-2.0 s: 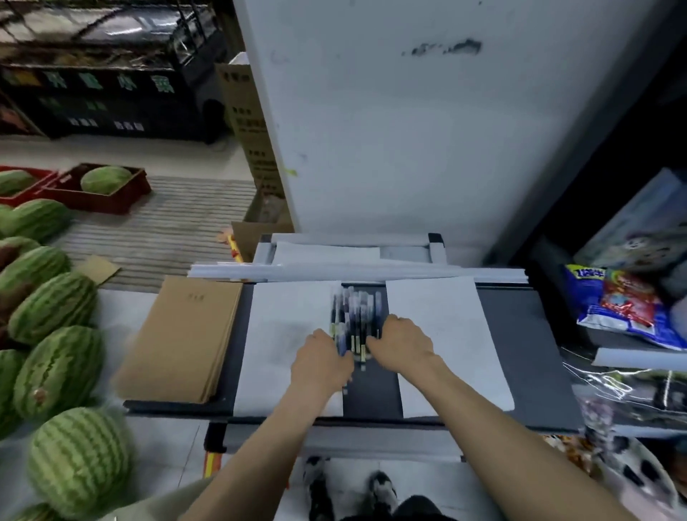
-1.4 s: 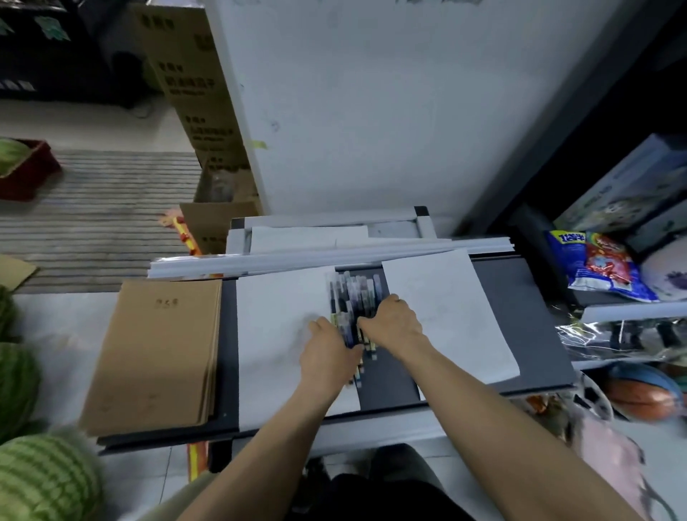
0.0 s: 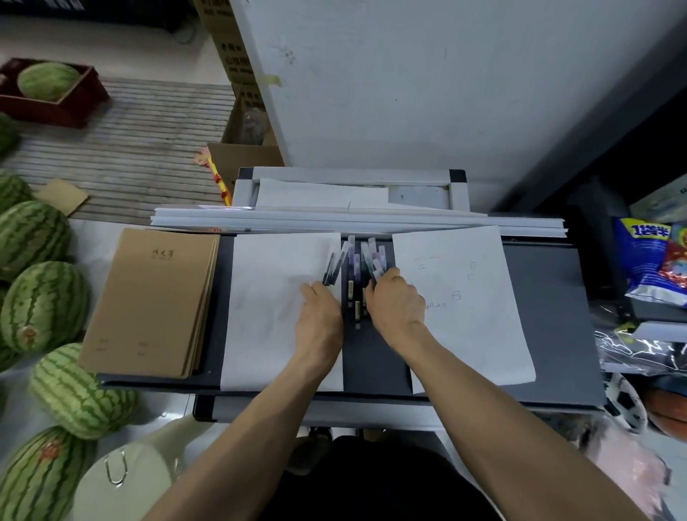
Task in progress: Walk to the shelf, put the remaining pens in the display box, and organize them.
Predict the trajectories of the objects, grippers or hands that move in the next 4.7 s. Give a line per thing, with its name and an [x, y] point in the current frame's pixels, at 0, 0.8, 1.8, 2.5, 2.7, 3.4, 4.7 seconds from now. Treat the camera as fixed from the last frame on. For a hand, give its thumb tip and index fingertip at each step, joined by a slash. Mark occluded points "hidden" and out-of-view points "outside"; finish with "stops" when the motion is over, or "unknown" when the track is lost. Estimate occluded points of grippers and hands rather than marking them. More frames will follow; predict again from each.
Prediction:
bunch of clear-capped pens with yellow labels: [334, 269] [307, 283] [324, 278] [324, 273] [329, 274] [304, 291] [347, 282]
bunch of clear-capped red and dark pens: [375, 266] [405, 276] [358, 250] [408, 262] [404, 275] [402, 273] [399, 280]
left hand: [317, 311]/[322, 300] [310, 295]/[311, 295] [331, 284]/[324, 273] [328, 268]/[317, 269] [335, 260]/[321, 250] [320, 271]/[327, 294] [357, 285]/[345, 300]
right hand: [374, 282]/[391, 286] [391, 282]/[385, 283] [331, 258]/[338, 269] [380, 252]/[402, 283] [381, 261]/[396, 293] [378, 261]/[385, 287] [387, 272]/[389, 283]

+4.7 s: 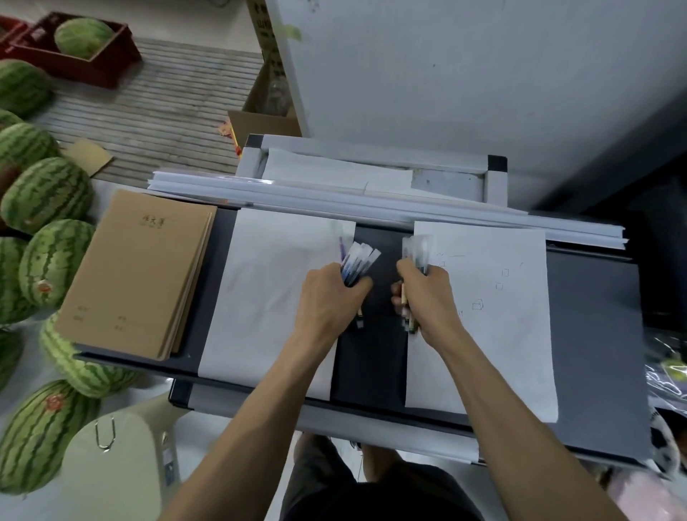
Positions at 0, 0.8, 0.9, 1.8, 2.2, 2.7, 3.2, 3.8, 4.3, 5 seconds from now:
bunch of clear-capped pens with yellow labels: [353, 274] [343, 273] [345, 283] [340, 249] [329, 285] outside outside hidden hidden hidden
bunch of clear-capped red and dark pens: [412, 279] [428, 266] [424, 278] [409, 256] [412, 324] outside hidden hidden hidden hidden
left hand: [363, 280]/[347, 295] [357, 263]/[351, 281] [362, 269]/[351, 290] [360, 237]/[350, 260] [367, 266]/[351, 287] outside unknown
right hand: [398, 269]/[399, 281] [397, 252]/[405, 286] [394, 262]/[402, 294] [383, 239]/[390, 272] [388, 276]/[392, 306] outside unknown

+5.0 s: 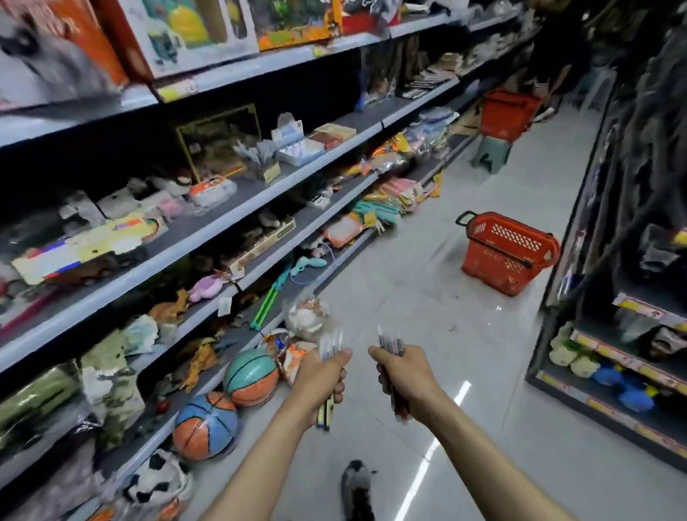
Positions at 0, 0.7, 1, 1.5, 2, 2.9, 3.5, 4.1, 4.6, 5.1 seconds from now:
bunch of clear-capped pens with yellow labels: [328, 376] [324, 210] [323, 172] [288, 157] [273, 154] [271, 156] [267, 160] [267, 159] [269, 157] [272, 140]
bunch of clear-capped red and dark pens: [395, 374] [361, 215] [348, 177] [312, 154] [286, 144] [241, 145] [238, 159] stops
left hand: [348, 352]/[341, 363] [331, 194]/[331, 203] [329, 161]/[329, 167] [288, 149]/[291, 151] [270, 144]/[272, 148] [264, 149]/[269, 148] [259, 152]/[266, 156] [259, 150]/[264, 154] [261, 150]/[267, 154] [263, 131]/[271, 135]
right hand: [373, 352]/[384, 360] [347, 191]/[353, 193] [337, 156]/[345, 157] [298, 131]/[303, 134] [277, 123]/[283, 121] [232, 125]/[241, 124] [230, 142]/[236, 142] [246, 147]/[241, 151] [237, 130]/[239, 136] [276, 127]/[273, 125]

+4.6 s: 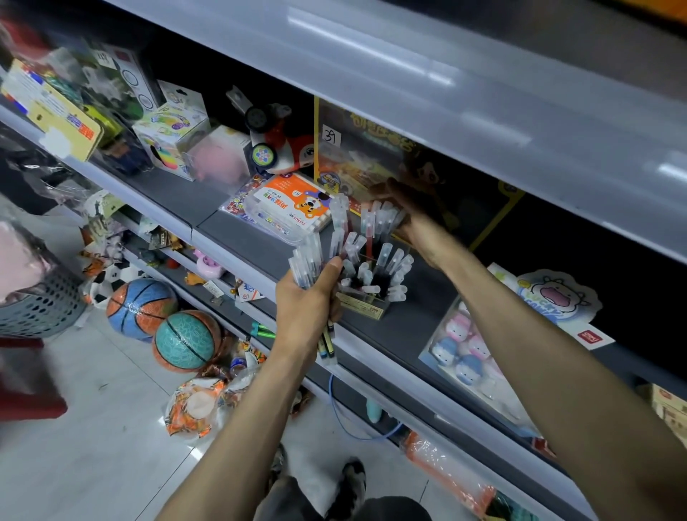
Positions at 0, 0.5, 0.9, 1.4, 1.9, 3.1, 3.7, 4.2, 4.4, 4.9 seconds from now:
bunch of clear-capped pens with yellow labels: [313, 288] [346, 282] [395, 278] [394, 277] [396, 296] [413, 224] [409, 232] [415, 227] [410, 233] [403, 236]
left hand: [336, 260]/[329, 280] [370, 246]/[368, 272] [424, 253]/[440, 266] [423, 274]/[408, 261] [404, 273]/[398, 281] [350, 281]/[327, 253] [347, 282]/[325, 256] [347, 279]/[326, 256] [346, 279]/[325, 256] [329, 303]/[325, 261]
right hand: [388, 183]/[365, 195] [421, 277]/[416, 268] [388, 330]/[392, 281] [393, 303]/[394, 298] [388, 324]/[391, 314] [409, 185]/[402, 209] [411, 195]/[406, 230] [386, 219]/[387, 218] [387, 222]/[389, 228] [410, 244]/[407, 233]

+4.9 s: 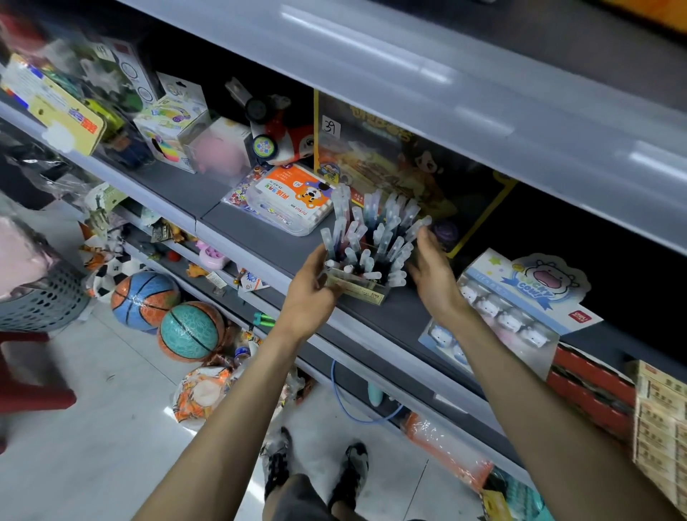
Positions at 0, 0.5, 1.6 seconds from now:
bunch of clear-capped pens with yellow labels: [401, 223] [406, 232] [400, 248]
bunch of clear-capped red and dark pens: [375, 215] [384, 221] [382, 231]
clear pen display box: [363, 271] [362, 273] [350, 282]
left hand: [332, 289]/[327, 249] [311, 293]/[329, 283] [303, 314]/[319, 287]
right hand: [409, 231]/[406, 221] [402, 278]/[403, 264] [341, 328]/[380, 308]

